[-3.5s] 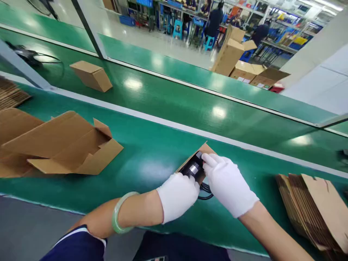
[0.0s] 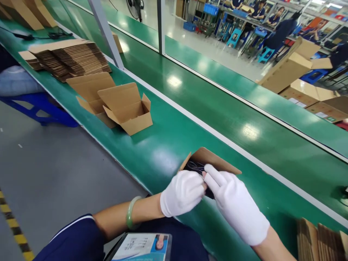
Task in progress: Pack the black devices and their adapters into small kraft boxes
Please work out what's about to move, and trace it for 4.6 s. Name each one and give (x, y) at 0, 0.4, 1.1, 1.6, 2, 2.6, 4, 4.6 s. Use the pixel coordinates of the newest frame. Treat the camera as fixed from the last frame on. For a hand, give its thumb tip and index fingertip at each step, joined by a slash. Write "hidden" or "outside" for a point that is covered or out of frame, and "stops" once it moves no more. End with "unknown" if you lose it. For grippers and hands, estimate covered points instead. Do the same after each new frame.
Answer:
small kraft box: (207, 170) (208, 170) (198, 157) (195, 155) (196, 153) (199, 147) stops
black pump with corded adapter: (197, 170) (205, 177) (191, 161) (193, 164) (194, 163) (197, 155) (199, 151) (193, 154)
left hand: (202, 192)/(204, 188) (199, 169)/(200, 164) (188, 158)/(192, 156) (183, 167)/(182, 164) (192, 168)/(193, 161) (187, 163)/(183, 160) (193, 158)/(191, 160) (189, 149)/(191, 142)
right hand: (216, 183)/(206, 176) (221, 192)/(220, 196) (192, 168)/(189, 164) (206, 176)/(208, 166) (193, 171)/(209, 163) (210, 166)/(216, 157) (226, 171)/(222, 162) (199, 149)/(200, 141)

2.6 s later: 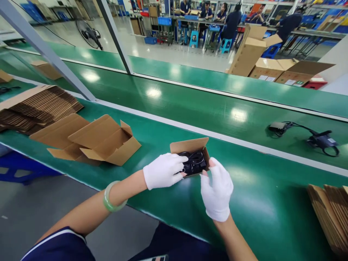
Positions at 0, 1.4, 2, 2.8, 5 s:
small kraft box: (190, 157) (190, 155) (189, 156) (185, 157) (240, 120)
black pump with corded adapter: (192, 163) (194, 158) (188, 164) (183, 164) hidden
left hand: (186, 176)/(181, 173) (191, 167)/(189, 170) (182, 161)/(182, 153) (161, 155)/(162, 146) (244, 129)/(248, 111)
right hand: (208, 170)/(210, 160) (224, 170)/(218, 162) (193, 156)/(192, 147) (191, 157)/(193, 150) unknown

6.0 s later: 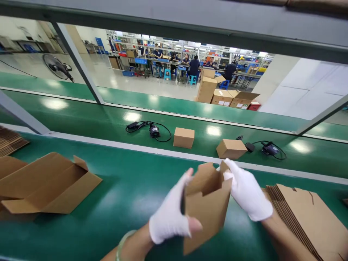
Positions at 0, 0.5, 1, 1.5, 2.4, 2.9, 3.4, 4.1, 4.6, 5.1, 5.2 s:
small kraft box: (207, 204) (175, 237) (180, 239) (181, 258) (182, 173) (159, 181) stops
black pump with corded adapter: (270, 149) (270, 149) (270, 149) (270, 149) (270, 149) (270, 149) (211, 139) (223, 157) outside (142, 208) (134, 199)
left hand: (202, 226)/(191, 170) (172, 206)/(171, 190) (173, 237)/(172, 223) (175, 255)/(174, 227) (156, 194)/(149, 175) (125, 189)/(136, 198) (191, 206)/(193, 211) (263, 199)/(218, 145) outside/(192, 220) (144, 220)/(125, 174) (146, 198)/(131, 170)
right hand: (222, 171)/(217, 167) (188, 232)/(192, 222) (207, 202)/(200, 192) (195, 230)/(183, 219) (190, 188)/(190, 197) (191, 164)/(191, 166) (211, 141)/(211, 142) (275, 216)/(260, 206) (200, 213)/(192, 210) (168, 199)/(160, 179) (163, 190)/(156, 173)

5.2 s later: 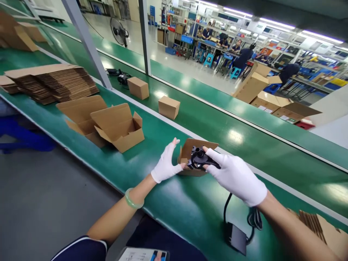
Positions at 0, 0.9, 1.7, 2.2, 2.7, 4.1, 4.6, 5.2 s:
black pump with corded adapter: (200, 159) (182, 145) (203, 162) (219, 169) (196, 159) (196, 155) (200, 154) (207, 150)
left hand: (186, 166)/(177, 139) (188, 174)/(181, 149) (235, 223)/(240, 203) (224, 197)/(234, 189) (214, 206)/(218, 171) unknown
right hand: (208, 165)/(202, 149) (186, 166)/(187, 167) (255, 251)/(248, 224) (270, 206)/(235, 189) (240, 179)/(223, 170) (205, 164)/(212, 164) (204, 161)/(208, 158) (202, 169)/(202, 168)

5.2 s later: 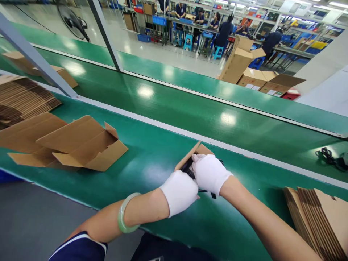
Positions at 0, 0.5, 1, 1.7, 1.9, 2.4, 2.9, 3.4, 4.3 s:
small kraft box: (193, 161) (196, 164) (195, 162) (194, 164) (195, 165) (208, 172) (204, 169) (202, 170) (196, 163)
black pump with corded adapter: (189, 168) (201, 173) (200, 167) (200, 168) (203, 171) (210, 180) (190, 176) (202, 178) hidden
left hand: (195, 196)/(189, 189) (204, 195)/(200, 177) (205, 191)/(202, 179) (195, 169)/(189, 171) (196, 170)/(190, 174) (203, 187)/(203, 182) (203, 188)/(205, 181) (201, 188)/(200, 175) (193, 177)/(195, 173)
right hand: (196, 172)/(196, 170) (215, 183)/(210, 184) (210, 184)/(209, 183) (224, 192)/(216, 188) (251, 188)/(242, 179) (243, 177)/(236, 178) (205, 177)/(200, 182) (209, 177)/(199, 173) unknown

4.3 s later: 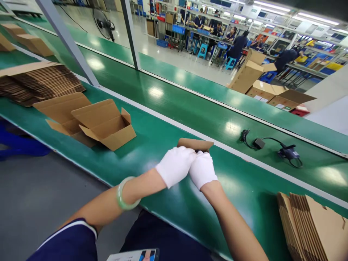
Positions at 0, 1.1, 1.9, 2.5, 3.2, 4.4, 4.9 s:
small kraft box: (195, 151) (193, 154) (193, 157) (191, 159) (192, 159) (183, 169) (185, 167)
black pump with corded adapter: hidden (193, 162) (192, 169) (189, 168) (187, 171) hidden hidden
left hand: (191, 161)/(192, 160) (188, 165)/(190, 167) (190, 168)/(186, 169) (187, 170)/(186, 168) (183, 166)/(181, 168) (174, 181)/(176, 160) (178, 177)/(182, 159)

